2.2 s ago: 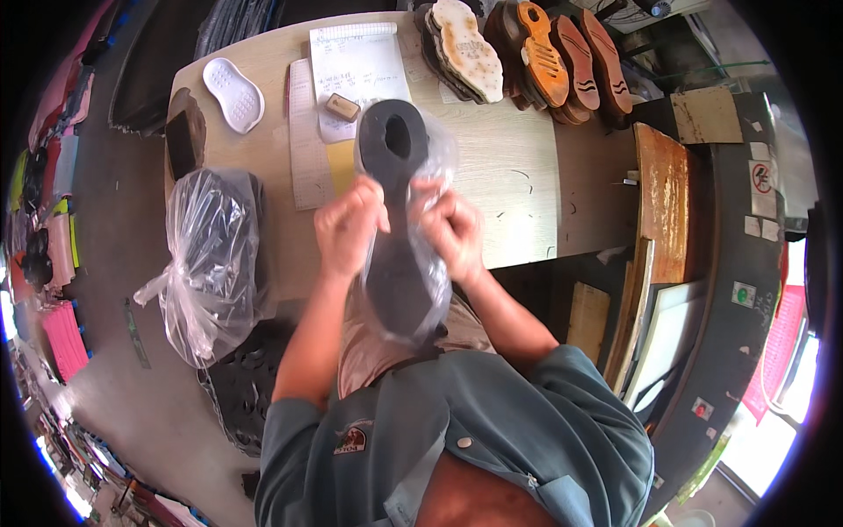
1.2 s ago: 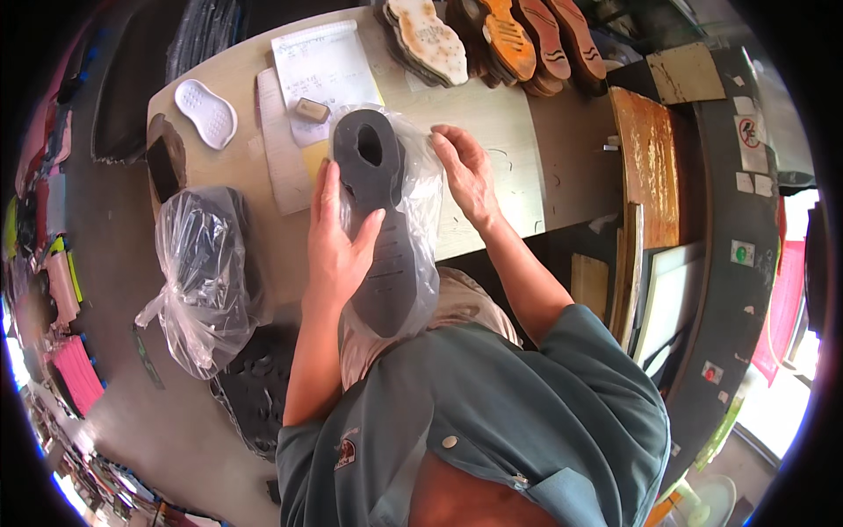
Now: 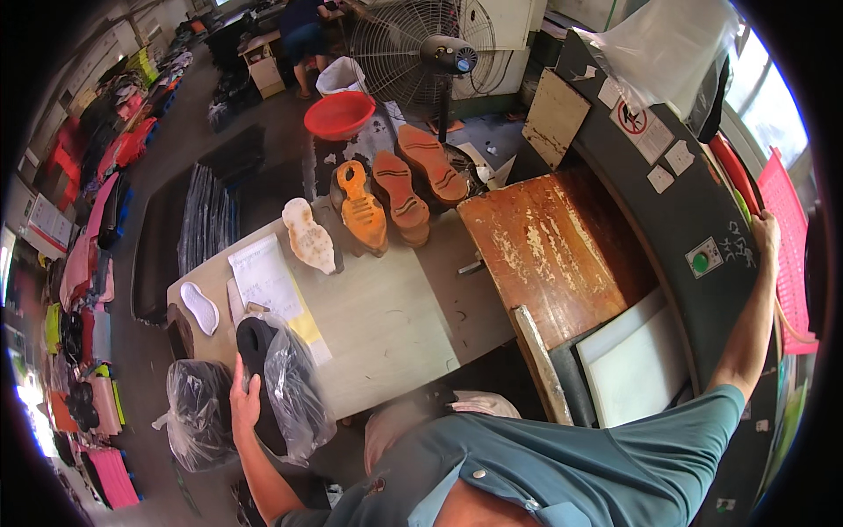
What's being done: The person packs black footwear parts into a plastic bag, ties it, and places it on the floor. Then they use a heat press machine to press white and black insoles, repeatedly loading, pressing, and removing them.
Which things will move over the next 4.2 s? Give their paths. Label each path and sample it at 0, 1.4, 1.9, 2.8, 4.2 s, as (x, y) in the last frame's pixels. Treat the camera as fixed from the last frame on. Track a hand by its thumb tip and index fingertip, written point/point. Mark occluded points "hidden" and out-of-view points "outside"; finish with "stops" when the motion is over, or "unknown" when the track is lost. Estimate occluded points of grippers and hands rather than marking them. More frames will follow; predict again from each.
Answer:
green air blow gun: hidden (483, 330) (372, 404) (361, 371) (356, 355)
left hand: (255, 378)/(237, 354) (260, 373)/(240, 348) (252, 363)/(250, 345) (258, 358)/(249, 338) (252, 364)/(243, 342)
right hand: (756, 215)/(759, 220) (495, 349)/(496, 325) (389, 407)/(377, 391) (365, 386)/(370, 367) (364, 368)/(368, 351)

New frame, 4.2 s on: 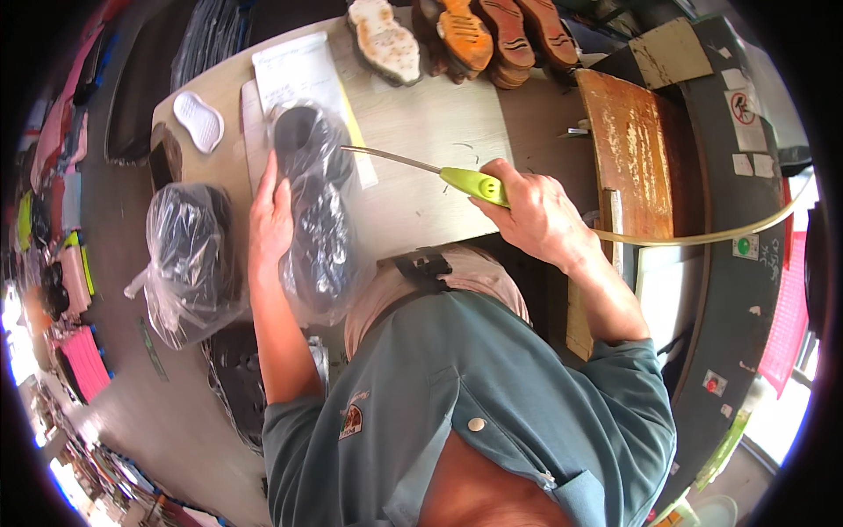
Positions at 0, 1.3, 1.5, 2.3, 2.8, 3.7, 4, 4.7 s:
clear plastic bag of black soles: (317, 211) (289, 222) (306, 213) (315, 209) (310, 216) (304, 231) (315, 219) (287, 256)
green air blow gun: (472, 183) (793, 252) hidden hidden hidden hidden hidden hidden
left hand: (283, 181)/(272, 151) (259, 157)/(247, 148) (248, 158)/(248, 157) (225, 128)/(231, 121) (296, 210)/(279, 186) (282, 236)/(277, 229) (309, 287)/(304, 287) (317, 257)/(310, 256)
right hand: (480, 202)/(490, 182) (789, 242)/(790, 239) (777, 235)/(778, 228) (263, 142)/(261, 106) (309, 104)/(289, 92) (307, 191)/(326, 179) (313, 189)/(329, 187) (303, 102)/(305, 88)

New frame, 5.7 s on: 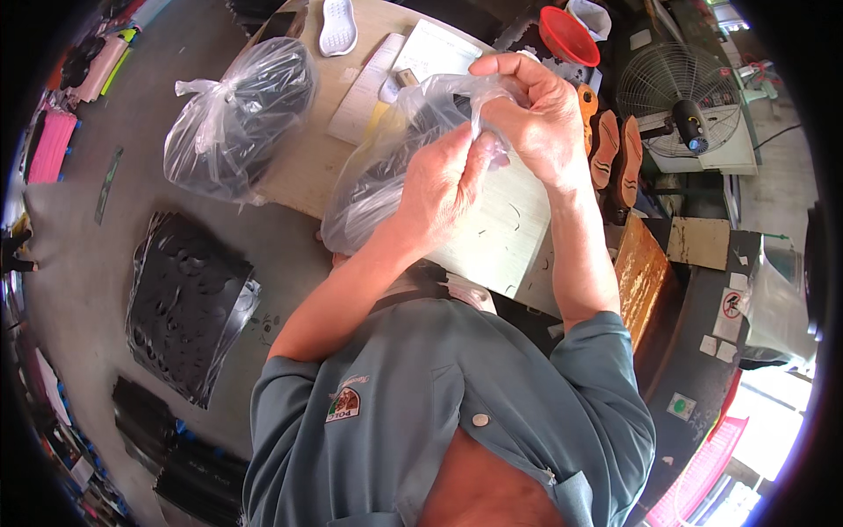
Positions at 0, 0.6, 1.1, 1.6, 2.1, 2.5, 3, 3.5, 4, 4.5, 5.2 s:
clear plastic bag of black soles: (391, 165) (452, 101) (357, 167) (371, 167) (416, 170) (394, 172) (399, 159) (412, 175) (442, 154) (434, 150) (385, 180)
left hand: (482, 146)/(487, 141) (347, 89)/(363, 146) (461, 142)/(467, 112) (480, 140)/(474, 148) (446, 165)/(455, 168) (416, 172)/(428, 164) (431, 188)/(446, 173) (395, 201)/(386, 208) (359, 155)/(387, 154) (425, 136)/(438, 118) (364, 245)/(330, 184)
right hand: (486, 109)/(474, 75) (511, 39)/outside (474, 148)/(444, 112) (495, 117)/(467, 72) (473, 218)/(461, 194) (433, 141)/(427, 143) (430, 126)/(413, 158) (454, 130)/(464, 138) (395, 207)/(391, 179) (410, 153)/(407, 142) (425, 141)/(421, 166)

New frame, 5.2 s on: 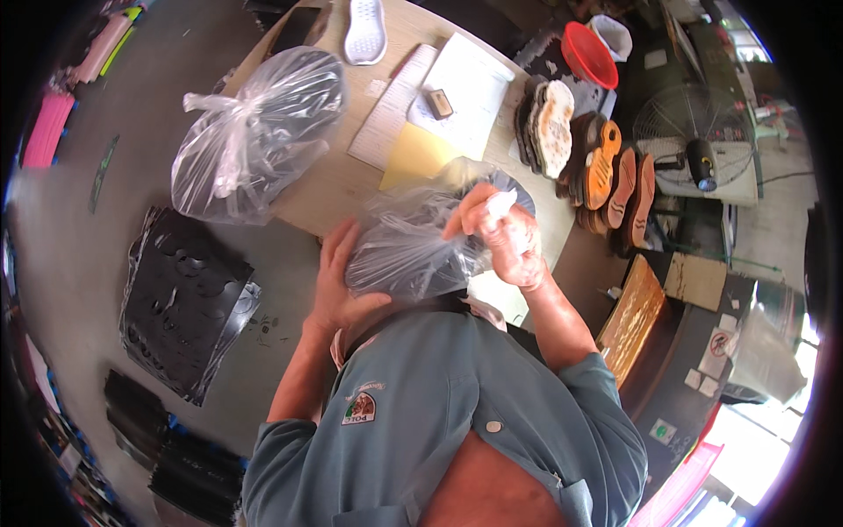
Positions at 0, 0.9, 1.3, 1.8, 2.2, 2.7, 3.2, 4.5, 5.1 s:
clear plastic bag of black soles: (428, 237) (419, 199) (296, 169) (311, 189) (316, 195) (311, 173) (277, 169) (293, 167) (301, 164)
knotted clear bag of black soles: (258, 136) (258, 136) (258, 136) (258, 136) (258, 136) (253, 143) (236, 131) (268, 140) (266, 141)
left hand: (395, 293)/(361, 224) (376, 232)/(393, 235) (302, 233)/(318, 230) (276, 241)/(282, 229) (223, 192)/(172, 164) (284, 111)/(285, 86) (275, 42)/(278, 85) (322, 125)/(346, 120) (308, 126)/(316, 145)
right hand: (484, 216)/(473, 236) (560, 101)/(528, 176) (432, 91)/(411, 159) (310, 112)/(329, 147) (300, 128)/(304, 151) (373, 130)/(368, 179) (354, 87)/(339, 149) (299, 147)/(299, 79) (303, 142)/(303, 142)

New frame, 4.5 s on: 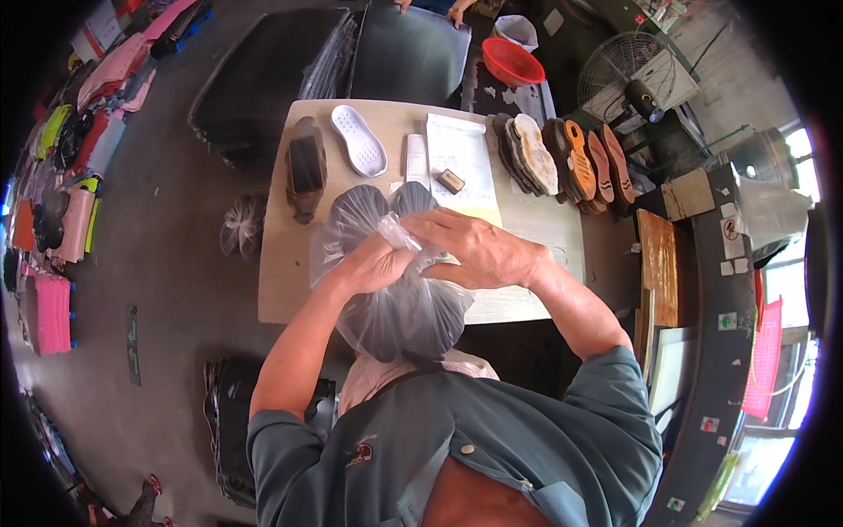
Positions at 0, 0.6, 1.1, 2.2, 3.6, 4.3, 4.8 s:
left hand: (419, 245)/(429, 233) (411, 250)/(414, 260) (399, 276)/(408, 263) (411, 259)/(413, 250) (405, 297)/(391, 300) (390, 241)/(390, 227) (395, 251)/(399, 250)
right hand: (425, 268)/(404, 221) (423, 264)/(416, 263) (421, 246)/(410, 228) (401, 218)/(390, 208) (401, 191)/(397, 189) (393, 259)/(392, 251) (414, 223)/(411, 217)

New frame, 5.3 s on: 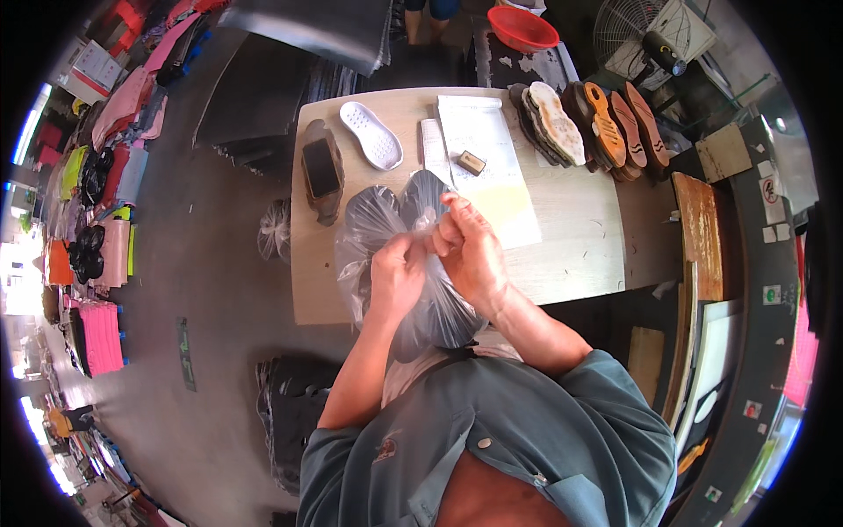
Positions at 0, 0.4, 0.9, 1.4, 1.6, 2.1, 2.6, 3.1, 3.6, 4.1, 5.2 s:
left hand: (418, 245)/(418, 249) (429, 258)/(424, 242) (421, 244)/(422, 255) (419, 254)/(421, 245) (420, 261)/(417, 248) (411, 266)/(416, 238) (414, 261)/(414, 240) (417, 252)/(416, 237) (409, 250)/(409, 238) (415, 251)/(413, 235) (413, 257)/(407, 245)
right hand: (458, 201)/(442, 200) (401, 239)/(392, 230) (441, 241)/(419, 232) (440, 261)/(431, 253) (433, 266)/(430, 255) (429, 263)/(419, 240) (427, 251)/(423, 231) (432, 254)/(419, 228) (422, 251)/(414, 228) (427, 248)/(422, 223) (428, 245)/(426, 234)

